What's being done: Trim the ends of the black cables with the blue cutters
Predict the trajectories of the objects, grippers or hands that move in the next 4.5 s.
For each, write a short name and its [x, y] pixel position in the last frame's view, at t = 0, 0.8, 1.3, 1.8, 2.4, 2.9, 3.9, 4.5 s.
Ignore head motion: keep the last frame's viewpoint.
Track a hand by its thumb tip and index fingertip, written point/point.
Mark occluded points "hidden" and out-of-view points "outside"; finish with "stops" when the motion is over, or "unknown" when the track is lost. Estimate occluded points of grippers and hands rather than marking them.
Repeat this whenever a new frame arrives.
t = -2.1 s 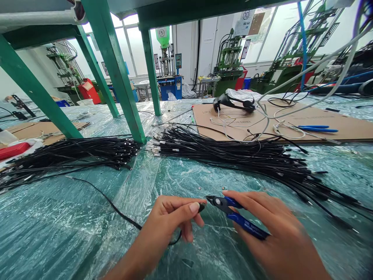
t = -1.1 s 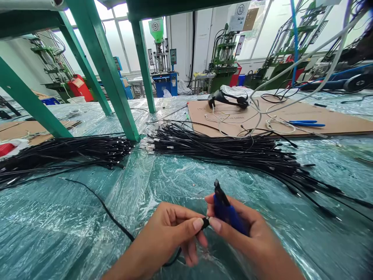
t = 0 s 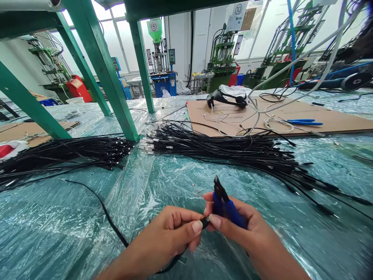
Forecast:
blue-handled flush cutters: [224, 205] [233, 206] [221, 209] stops
black cable with connector: [121, 237] [121, 233] [116, 230] [116, 231] [116, 230] [116, 229] [116, 232] [114, 235]
left hand: [209, 218]/[200, 252] [200, 204]/[198, 207] [192, 197]/[196, 201] [194, 202]/[195, 203] [195, 202]/[198, 203] [191, 197]/[197, 201] [192, 199]/[198, 204] [190, 198]/[199, 207]
right hand: [209, 210]/[202, 200] [213, 205]/[208, 193] [224, 209]/[212, 194] [224, 208]/[213, 195] [225, 205]/[213, 197] stops

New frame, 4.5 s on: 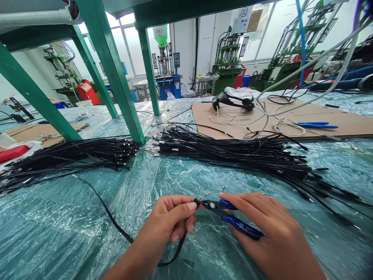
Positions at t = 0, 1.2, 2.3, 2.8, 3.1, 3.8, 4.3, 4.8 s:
blue-handled flush cutters: [229, 215] [230, 215] [237, 214] [232, 213] [228, 216] stops
left hand: [198, 201]/[207, 210] [199, 202]/[208, 210] [219, 223]/[211, 221] [208, 206]/[193, 205] [207, 205]/[193, 205] [208, 210]/[192, 207] [204, 207]/[188, 206] [202, 208]/[190, 207]
right hand: [237, 209]/[222, 199] [237, 207]/[222, 198] [219, 213]/[213, 203] [232, 212]/[220, 197] [234, 212]/[220, 201] stops

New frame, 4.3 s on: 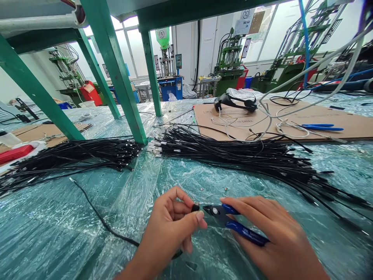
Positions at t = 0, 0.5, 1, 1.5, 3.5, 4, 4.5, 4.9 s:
blue-handled flush cutters: [233, 219] [232, 219] [231, 219] [229, 222] hidden hidden [227, 213] [231, 216]
black cable with connector: [125, 239] [125, 240] [124, 240] [125, 242] outside [71, 172] hidden hidden
left hand: [207, 209]/[191, 208] [205, 210]/[193, 209] [207, 214]/[194, 211] [197, 213]/[191, 216] unknown

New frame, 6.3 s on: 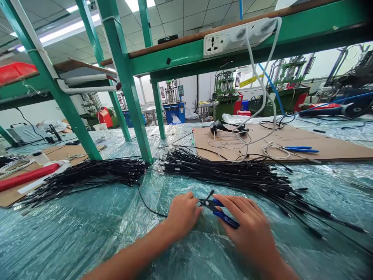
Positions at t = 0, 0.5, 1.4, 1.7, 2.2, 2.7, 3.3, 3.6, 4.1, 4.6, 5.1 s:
blue-handled flush cutters: [219, 211] [221, 209] [214, 219] [213, 221] stops
black cable with connector: [159, 215] [147, 221] [144, 222] [145, 220] [146, 219] [145, 220] stops
left hand: [200, 208]/[196, 207] [200, 195]/[200, 198] [187, 208]/[195, 212] [187, 211]/[197, 220] [191, 212]/[197, 225] [190, 214]/[195, 230] [190, 214]/[199, 223] [189, 214]/[188, 234] [189, 214]/[197, 228] [191, 214]/[197, 228] [190, 215]/[196, 232]
right hand: [222, 206]/[214, 197] [224, 205]/[216, 196] [216, 215]/[209, 205] [216, 218]/[207, 210] stops

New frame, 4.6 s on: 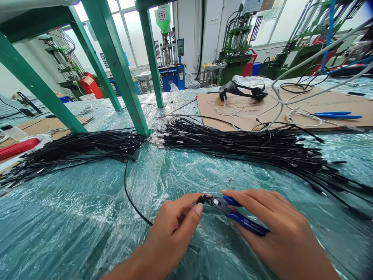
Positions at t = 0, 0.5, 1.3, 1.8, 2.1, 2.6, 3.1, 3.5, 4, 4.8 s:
left hand: [205, 202]/[212, 216] [203, 202]/[210, 220] [202, 198]/[210, 215] [202, 200]/[198, 224] [201, 199]/[212, 206] [202, 198]/[205, 219] [202, 199]/[213, 206] [203, 200]/[214, 198] stops

